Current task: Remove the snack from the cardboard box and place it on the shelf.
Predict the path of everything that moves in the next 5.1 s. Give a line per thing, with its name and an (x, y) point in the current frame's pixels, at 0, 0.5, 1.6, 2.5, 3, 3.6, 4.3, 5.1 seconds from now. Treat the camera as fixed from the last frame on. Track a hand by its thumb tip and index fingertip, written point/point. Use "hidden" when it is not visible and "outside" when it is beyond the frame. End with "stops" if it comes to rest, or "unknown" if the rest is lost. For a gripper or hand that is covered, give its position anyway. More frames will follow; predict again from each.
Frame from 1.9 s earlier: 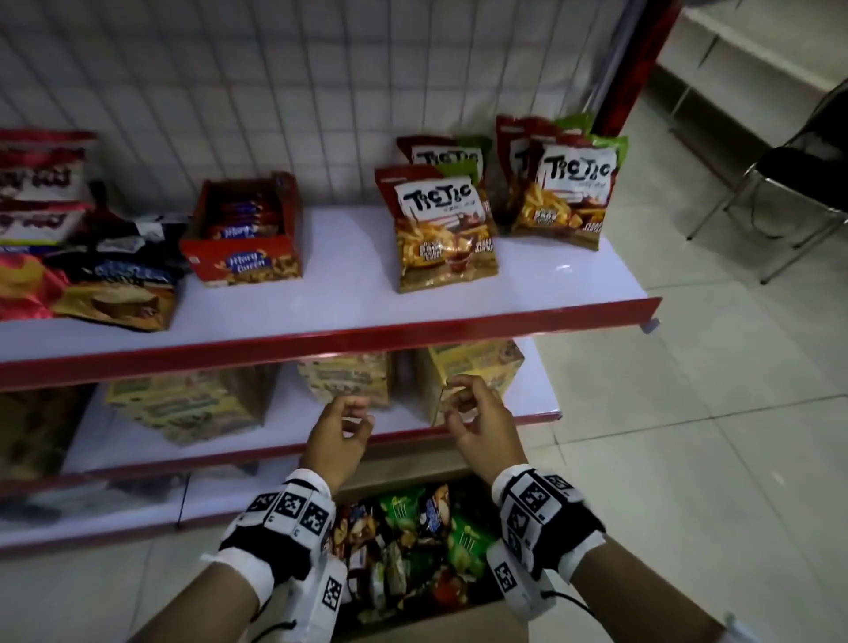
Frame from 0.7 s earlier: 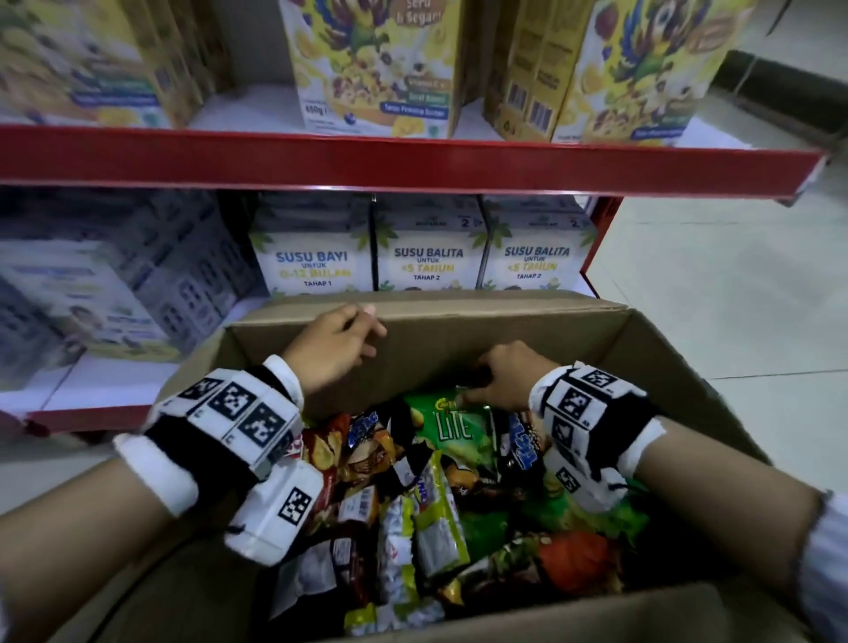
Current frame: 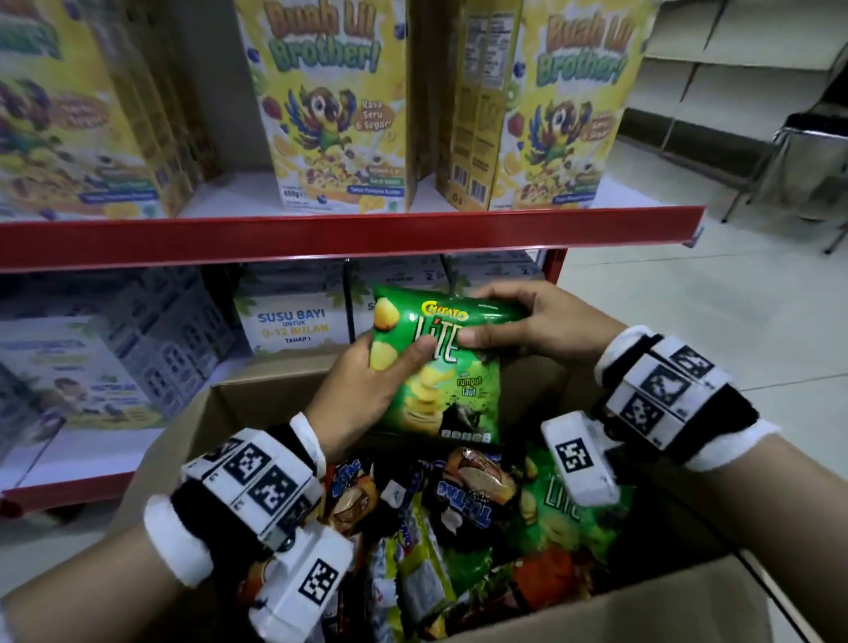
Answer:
green Chitato Lite chip bag: (437, 366) (398, 374) (349, 355) (287, 350) (287, 326) (300, 334) (329, 342) (303, 327)
green Chitato Lite chip bag: (556, 504) (563, 504) (416, 394) (363, 363) (371, 335) (379, 343) (408, 331) (366, 315)
red Qtela chip bag: (530, 586) (530, 586) (530, 586) (505, 569) (530, 315) (483, 334) (481, 401) (451, 350)
left hand: (430, 340)/(431, 341) (389, 347)/(389, 355) (399, 399)/(380, 349) (333, 363)/(328, 332) (350, 341)/(315, 300) (374, 342)/(322, 317) (373, 387)/(347, 314) (370, 341)/(323, 299)
right hand: (465, 337)/(457, 317) (549, 489)/(553, 452) (486, 401)/(509, 379) (523, 538)/(495, 534) (581, 332)/(527, 276) (510, 357)/(489, 311) (528, 377)/(515, 277) (477, 309)/(545, 232)

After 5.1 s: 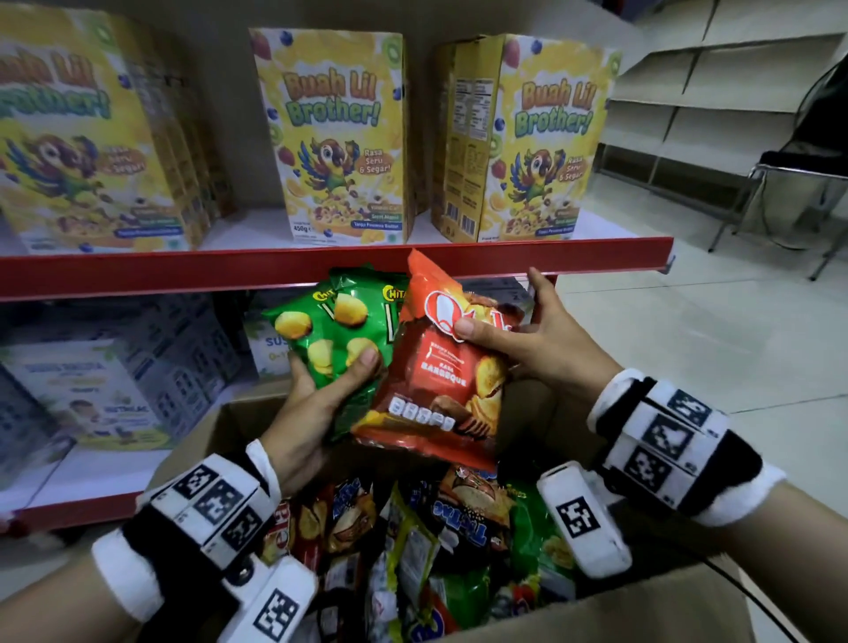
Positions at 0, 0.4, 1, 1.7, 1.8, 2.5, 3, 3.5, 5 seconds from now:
green Chitato Lite chip bag: (310, 346) (297, 314) (247, 247) outside outside outside outside outside outside
green Chitato Lite chip bag: (367, 334) (367, 309) (326, 207) outside outside hidden hidden hidden outside
red Qtela chip bag: (444, 365) (479, 312) (435, 154) outside hidden hidden hidden outside outside
left hand: (371, 356)/(328, 321) (366, 327)/(315, 280) (332, 196)/(282, 198) outside outside unknown
right hand: (464, 326)/(528, 260) (479, 268)/(495, 251) (445, 124)/(461, 123) outside unknown

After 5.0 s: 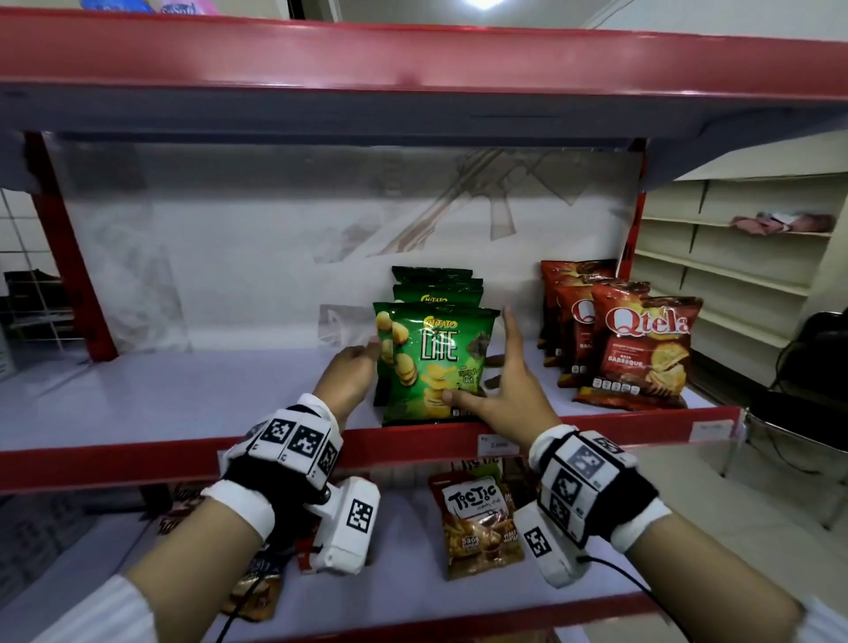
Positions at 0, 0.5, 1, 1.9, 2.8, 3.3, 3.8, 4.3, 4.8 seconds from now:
left hand: (379, 335)/(382, 350) (374, 448)/(380, 455) outside outside outside outside outside outside outside
right hand: (445, 392)/(505, 310) (454, 456)/(467, 447) outside outside outside outside outside outside outside

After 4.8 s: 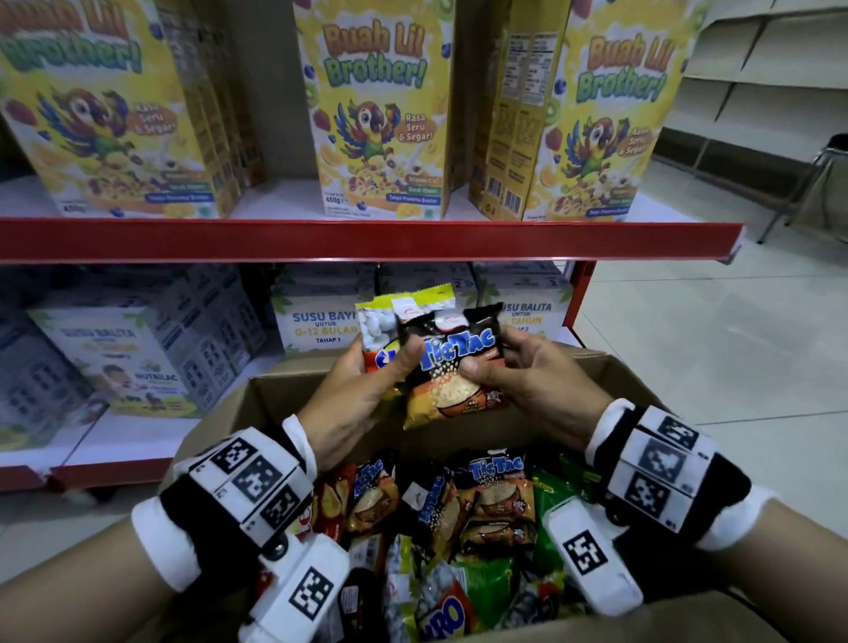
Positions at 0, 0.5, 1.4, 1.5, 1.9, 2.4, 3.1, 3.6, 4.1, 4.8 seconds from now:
yellow Sukro snack packet: (395, 331) (368, 333) (362, 326) (380, 326) (492, 311) (498, 318) (498, 345) (519, 364) (508, 361) (466, 318)
black Tic Tac snack packet: (454, 365) (418, 364) (409, 348) (425, 347) (513, 358) (521, 352) (515, 372) (543, 402) (539, 387) (494, 341)
black Tic Tac snack packet: (494, 477) (494, 477) (507, 407) (545, 396) (602, 359) (611, 364) (605, 390) (620, 452) (608, 450) (574, 365)
left hand: (422, 352)/(415, 327) (405, 353)/(391, 332) (400, 335)/(387, 326) (414, 333)/(401, 325) (535, 341)/(501, 314) (550, 384)/(515, 323) (554, 413)/(510, 346) (560, 446)/(538, 357) (551, 443)/(523, 355) (512, 342)/(485, 331)
right hand: (464, 369)/(455, 344) (475, 408)/(475, 418) (520, 413)/(512, 392) (547, 402)/(540, 378) (600, 353)/(584, 336) (595, 355)/(589, 341) (607, 349)/(602, 346) (542, 373)/(540, 346) (547, 325)/(540, 331) (549, 363)/(543, 344)

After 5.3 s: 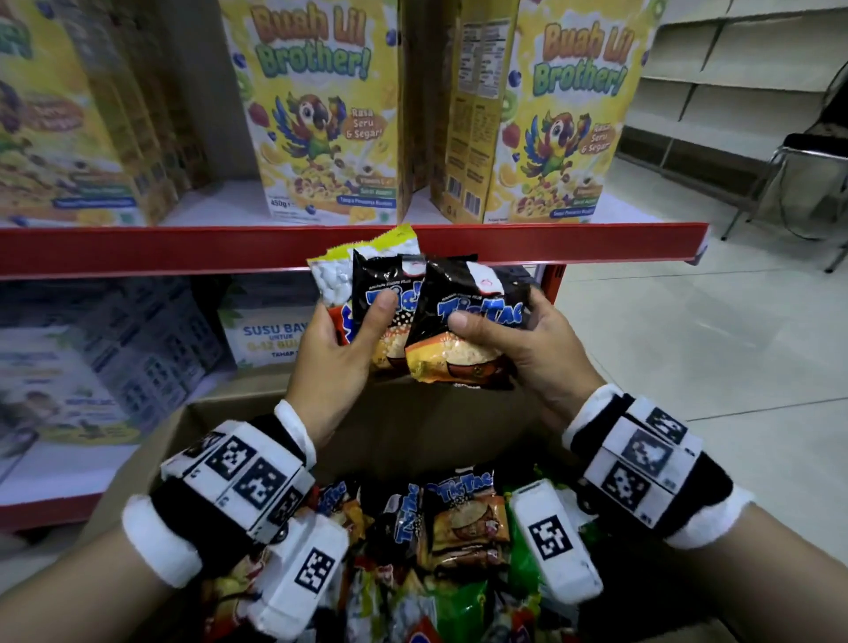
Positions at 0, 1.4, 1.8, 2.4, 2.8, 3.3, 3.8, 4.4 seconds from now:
yellow Sukro snack packet: (344, 276) hidden hidden hidden hidden hidden hidden outside
black Tic Tac snack packet: (386, 308) hidden hidden hidden hidden outside outside outside
black Tic Tac snack packet: (468, 322) hidden hidden hidden hidden hidden outside outside

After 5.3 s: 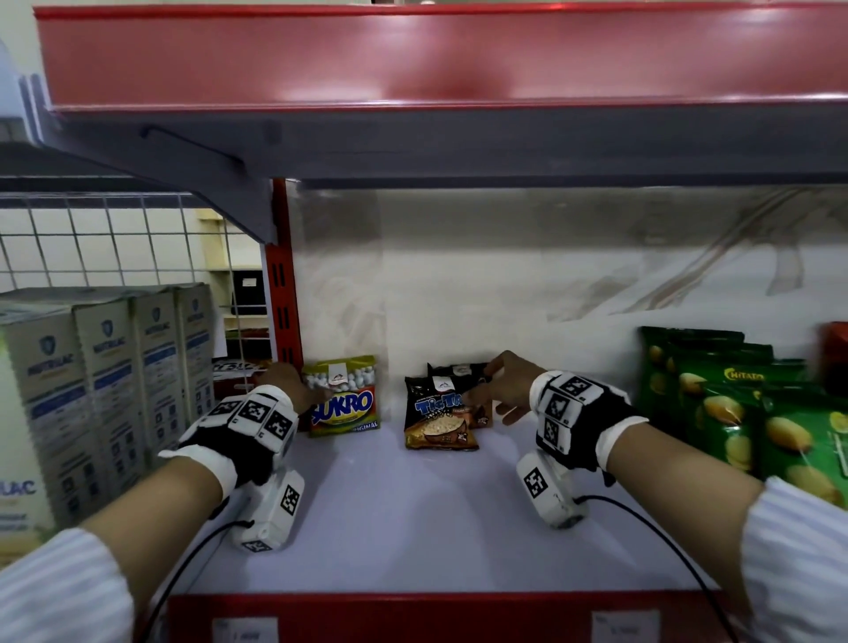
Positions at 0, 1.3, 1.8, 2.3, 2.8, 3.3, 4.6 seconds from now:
yellow Sukro snack packet: (341, 396) (336, 400) (319, 384) (319, 384) (319, 384) hidden hidden
left hand: (332, 391)/(294, 386) (315, 373)/(275, 369) (485, 361)/(481, 371) (769, 532)/(787, 540) outside outside outside
right hand: (459, 400)/(485, 377) (469, 395)/(489, 373) (580, 332)/(577, 332) outside outside outside outside

